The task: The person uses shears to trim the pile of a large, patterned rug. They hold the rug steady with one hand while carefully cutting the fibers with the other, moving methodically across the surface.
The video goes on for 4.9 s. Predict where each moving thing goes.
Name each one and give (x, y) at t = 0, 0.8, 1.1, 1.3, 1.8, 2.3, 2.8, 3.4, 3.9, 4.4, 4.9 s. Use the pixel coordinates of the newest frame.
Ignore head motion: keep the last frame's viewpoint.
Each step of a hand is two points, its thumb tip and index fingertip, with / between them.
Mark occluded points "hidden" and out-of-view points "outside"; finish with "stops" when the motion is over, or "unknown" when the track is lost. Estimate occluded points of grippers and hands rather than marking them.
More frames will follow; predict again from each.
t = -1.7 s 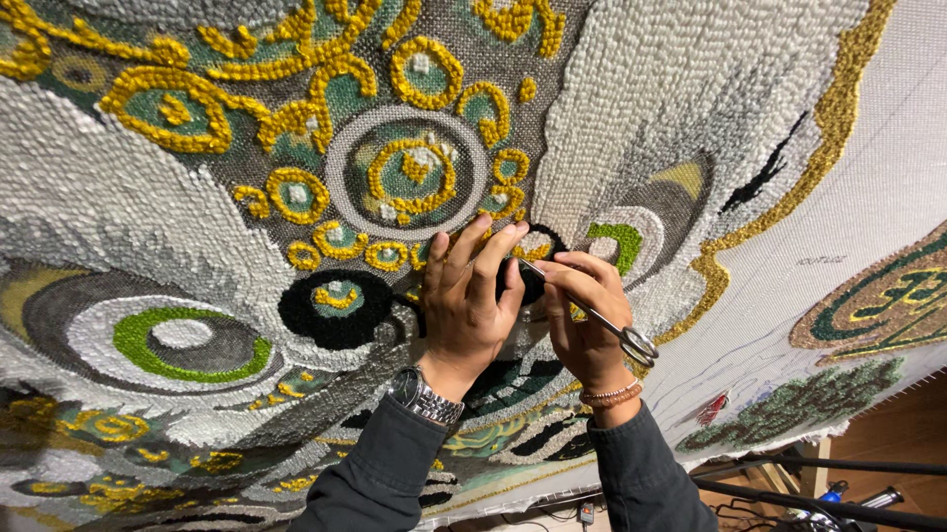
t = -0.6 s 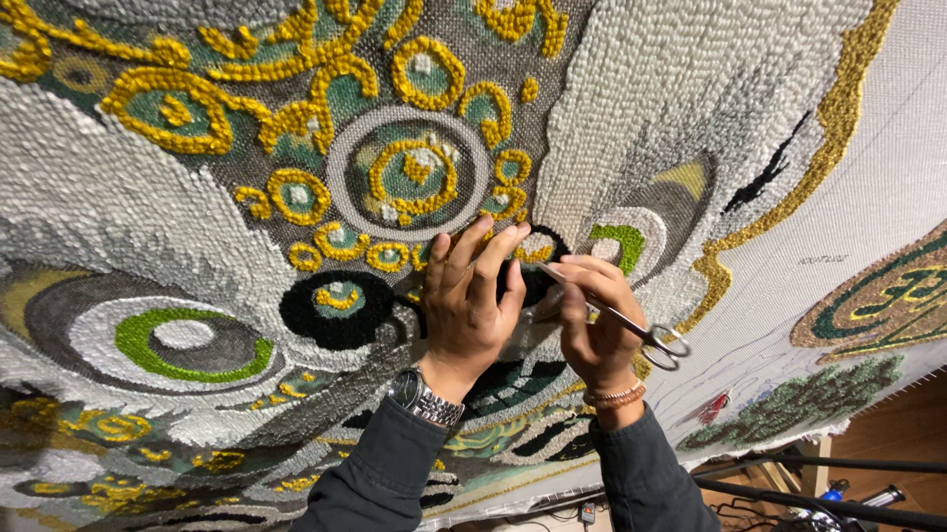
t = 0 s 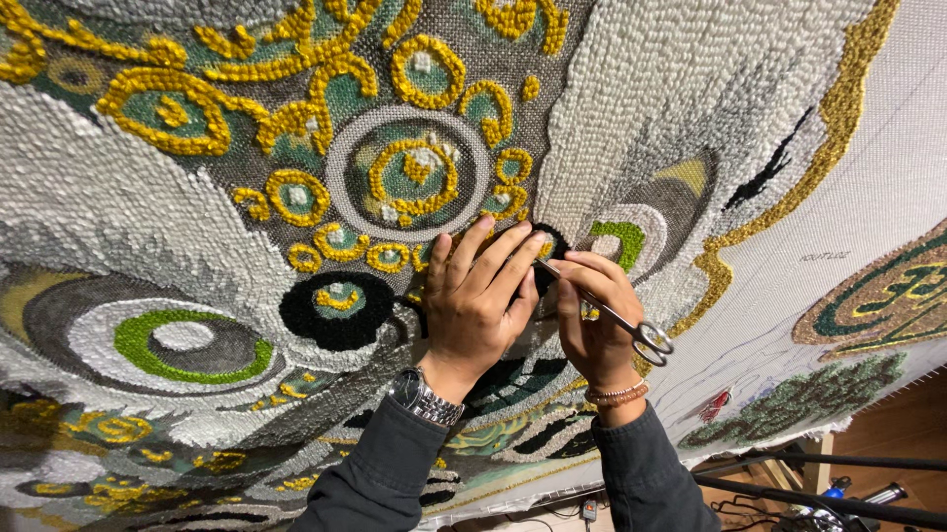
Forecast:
silver metal scissors: (607, 312) (615, 318) (611, 314) (599, 307) (608, 312) (609, 312) (612, 315) (604, 309) (611, 313) (594, 302) (662, 302)
left hand: (532, 270)/(540, 234) (533, 266)/(521, 232) (533, 267)/(522, 231) (530, 267)/(521, 230) (522, 263)/(520, 227) (527, 264)/(519, 229) (532, 265)/(521, 228) (532, 266)/(521, 228) (529, 264)/(518, 225) (528, 266)/(519, 224) (538, 277)/(528, 236)
right hand: (563, 276)/(567, 268) (568, 284)/(571, 274) (562, 277)/(567, 271) (554, 273)/(554, 262) (557, 278)/(560, 269) (560, 278)/(563, 268) (564, 279)/(567, 270) (557, 272)/(561, 259) (561, 275)/(566, 266) (549, 268)/(551, 256) (624, 277)/(620, 270)

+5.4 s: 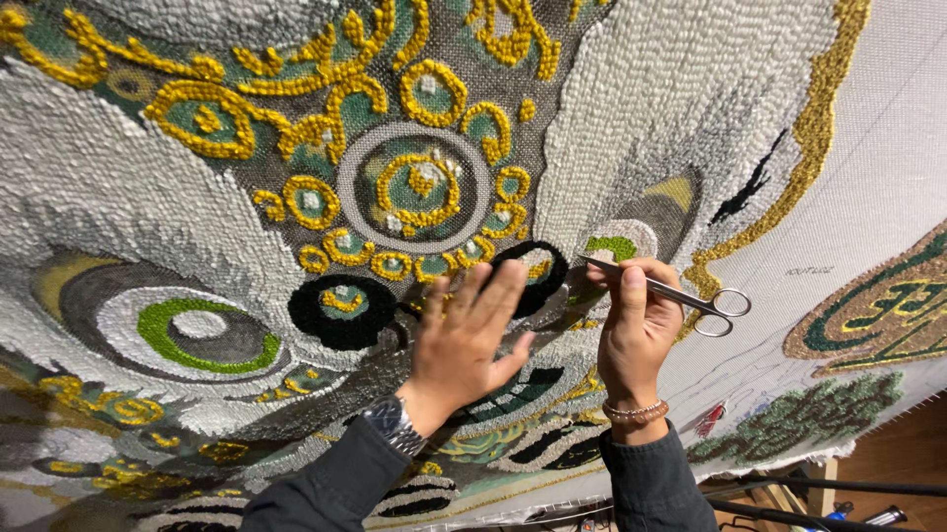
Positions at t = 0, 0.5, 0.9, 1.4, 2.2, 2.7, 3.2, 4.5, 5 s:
silver metal scissors: (666, 291) (677, 291) (624, 312) (559, 308) (540, 308) (440, 340) stops
left hand: (535, 330)/(523, 268) (475, 334)/(423, 283) (461, 325)/(412, 265) (465, 331)/(417, 269) (399, 328)/(337, 283) (384, 310)/(358, 266) (383, 302)/(359, 262) (372, 306)/(364, 274) (371, 305)/(363, 272)
right hand: (634, 271)/(627, 264) (643, 278)/(646, 266) (574, 300)/(579, 284) (516, 321)/(530, 302) (490, 305)/(494, 288) (397, 316)/(393, 300) (392, 308)/(390, 293) stops

